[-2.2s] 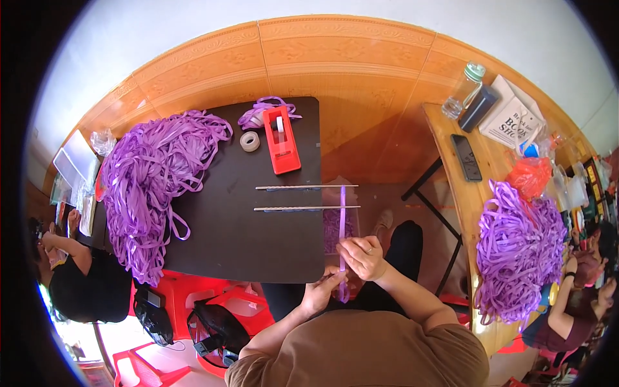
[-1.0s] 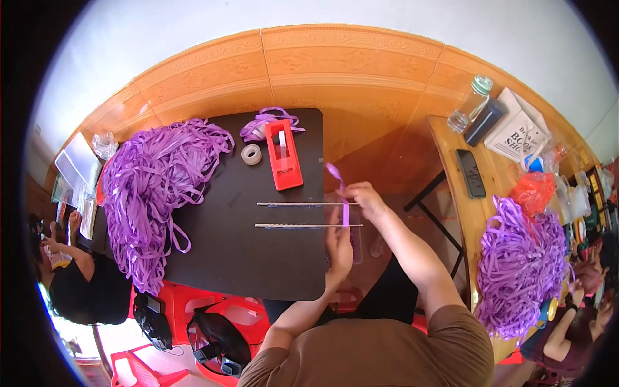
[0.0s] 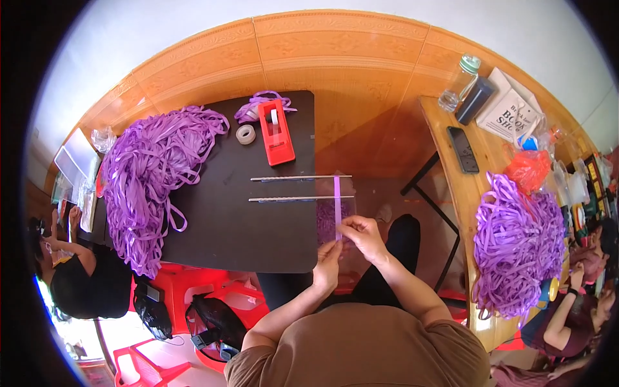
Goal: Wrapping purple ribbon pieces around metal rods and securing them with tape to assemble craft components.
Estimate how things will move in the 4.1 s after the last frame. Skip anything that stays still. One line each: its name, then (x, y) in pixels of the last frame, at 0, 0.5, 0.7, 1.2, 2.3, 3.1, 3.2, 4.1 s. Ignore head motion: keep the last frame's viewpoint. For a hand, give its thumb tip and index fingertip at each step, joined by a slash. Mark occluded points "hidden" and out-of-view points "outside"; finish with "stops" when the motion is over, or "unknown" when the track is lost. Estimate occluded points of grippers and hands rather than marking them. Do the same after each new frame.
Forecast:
purple ribbon strip: (338, 209) (339, 214) (338, 215) (338, 214) (338, 190) stops
left hand: (338, 243)/(344, 241) (338, 254)/(342, 254) (337, 256)/(340, 257) (340, 262)/(343, 261) (336, 187)/(331, 176) (336, 200)/(340, 192) (334, 202)/(339, 195) (313, 193)/(341, 199)
right hand: (340, 228)/(338, 228) (337, 232)/(336, 232) (348, 227)/(347, 223) (341, 246)/(336, 239) (336, 180)/(330, 185) (340, 207)/(336, 206) (339, 207)/(334, 206) (361, 183)/(358, 183)

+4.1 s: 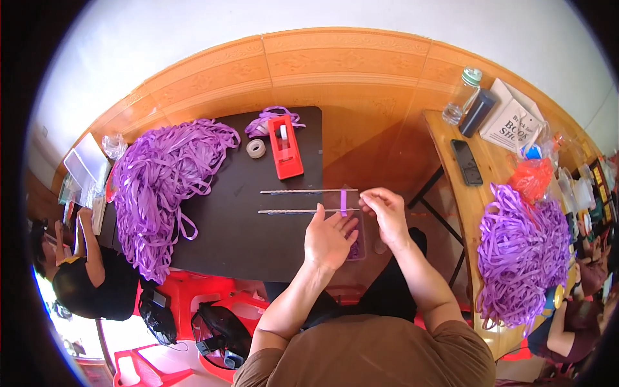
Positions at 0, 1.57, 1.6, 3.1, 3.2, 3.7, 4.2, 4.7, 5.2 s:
right hand: (366, 196)/(362, 197) (292, 170)/(295, 175) (292, 171)/(295, 175) (346, 201)/(353, 203) (345, 202)/(354, 203) (344, 202)/(353, 203) (342, 200)/(353, 199) (339, 200)/(353, 200) (354, 204)/(351, 204)

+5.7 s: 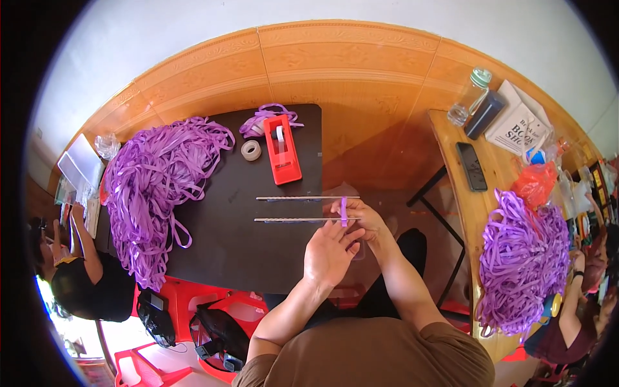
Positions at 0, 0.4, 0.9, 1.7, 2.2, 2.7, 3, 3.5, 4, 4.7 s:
purple ribbon strip: (343, 212) (345, 210) (344, 210) (344, 210) (343, 210) (348, 209) (351, 211) (365, 219) hidden hidden
large bunch of purple ribbons: (145, 196) (145, 196) (145, 196) (145, 196) (145, 196) (145, 196) (145, 196) (145, 196) (145, 196) (129, 164)
right hand: (339, 211)/(334, 211) (356, 206)/(352, 195) (354, 199)/(346, 189) (344, 205)/(341, 190) (354, 196)/(348, 184) (347, 198)/(346, 194) (351, 198)/(349, 194) (367, 205)/(363, 205) (359, 246)/(359, 244) (374, 251)/(373, 248)

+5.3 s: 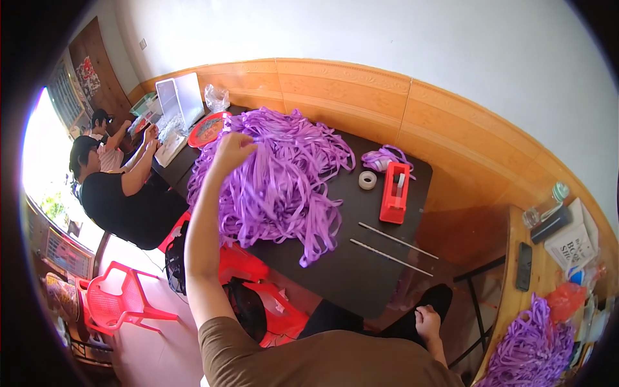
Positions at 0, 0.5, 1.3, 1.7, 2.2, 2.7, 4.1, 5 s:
large bunch of purple ribbons: (271, 189) (281, 176) (292, 194) (294, 199) (294, 190) (291, 217) stops
left hand: (256, 147)/(251, 137) (264, 155)/(265, 140) (295, 206)/(296, 189) (292, 191)/(294, 188) (273, 183)/(268, 172) (279, 215)/(279, 209) (315, 212)/(312, 195) (308, 212)/(309, 201)
right hand: (417, 313)/(418, 310) (422, 314)/(423, 312) (412, 312)/(413, 310) (412, 315)/(413, 313) (420, 311)/(420, 307) (414, 305)/(414, 299) (322, 197)/(320, 194) (320, 195)/(312, 183)

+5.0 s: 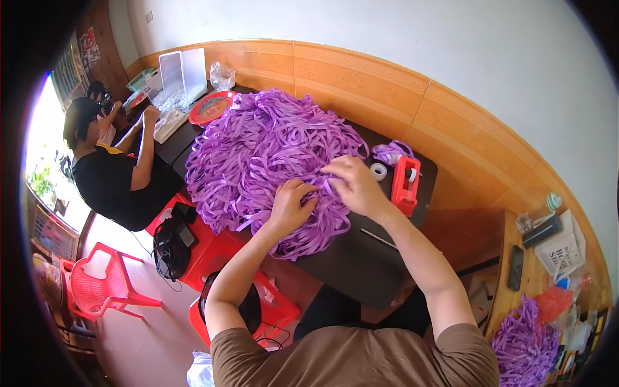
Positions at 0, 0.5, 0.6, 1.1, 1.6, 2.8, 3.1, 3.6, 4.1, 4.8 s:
left hand: (313, 201)/(315, 189) (303, 194)/(308, 189) (301, 194)/(307, 189) (317, 209)/(321, 196) (316, 209)/(318, 197) (318, 199)/(318, 196) (318, 202)/(318, 199) (316, 203)/(315, 200) (314, 195)/(312, 193) (308, 191)/(309, 188)
right hand: (331, 184)/(324, 170) (337, 190)/(333, 185) (339, 184)/(337, 181) (339, 208)/(336, 204) (327, 204)/(327, 198) (333, 198)/(331, 192) (333, 205)/(334, 196) (329, 202)/(328, 195) (323, 195)/(324, 183) (315, 193)/(314, 183)

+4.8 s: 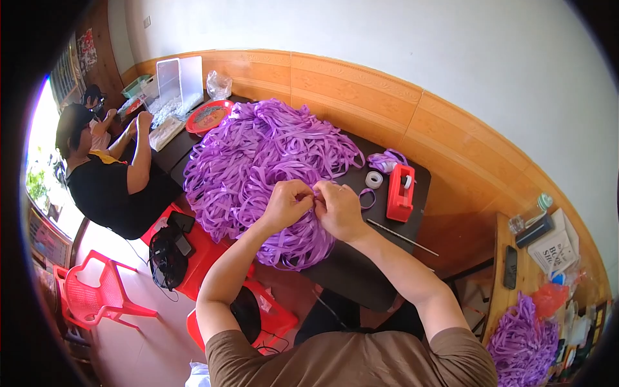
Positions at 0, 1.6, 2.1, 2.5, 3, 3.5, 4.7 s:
large bunch of purple ribbons: (293, 214) (295, 212) (300, 213) (300, 210) (295, 209) (296, 210) (292, 190)
purple ribbon strip: hidden hidden hidden (331, 183) (331, 177) (322, 192) (416, 145)
left hand: (309, 199)/(310, 196) (312, 198)/(316, 191) (317, 201)/(317, 197) (313, 188)/(317, 188) (314, 216)/(312, 190) (308, 212)/(310, 192) (271, 154)/(271, 126)
right hand: (316, 201)/(316, 191) (332, 195)/(331, 189) (337, 191)/(338, 182) (347, 184)/(347, 175) (348, 166)/(345, 164) (332, 189)/(333, 186) (439, 131)/(440, 126)

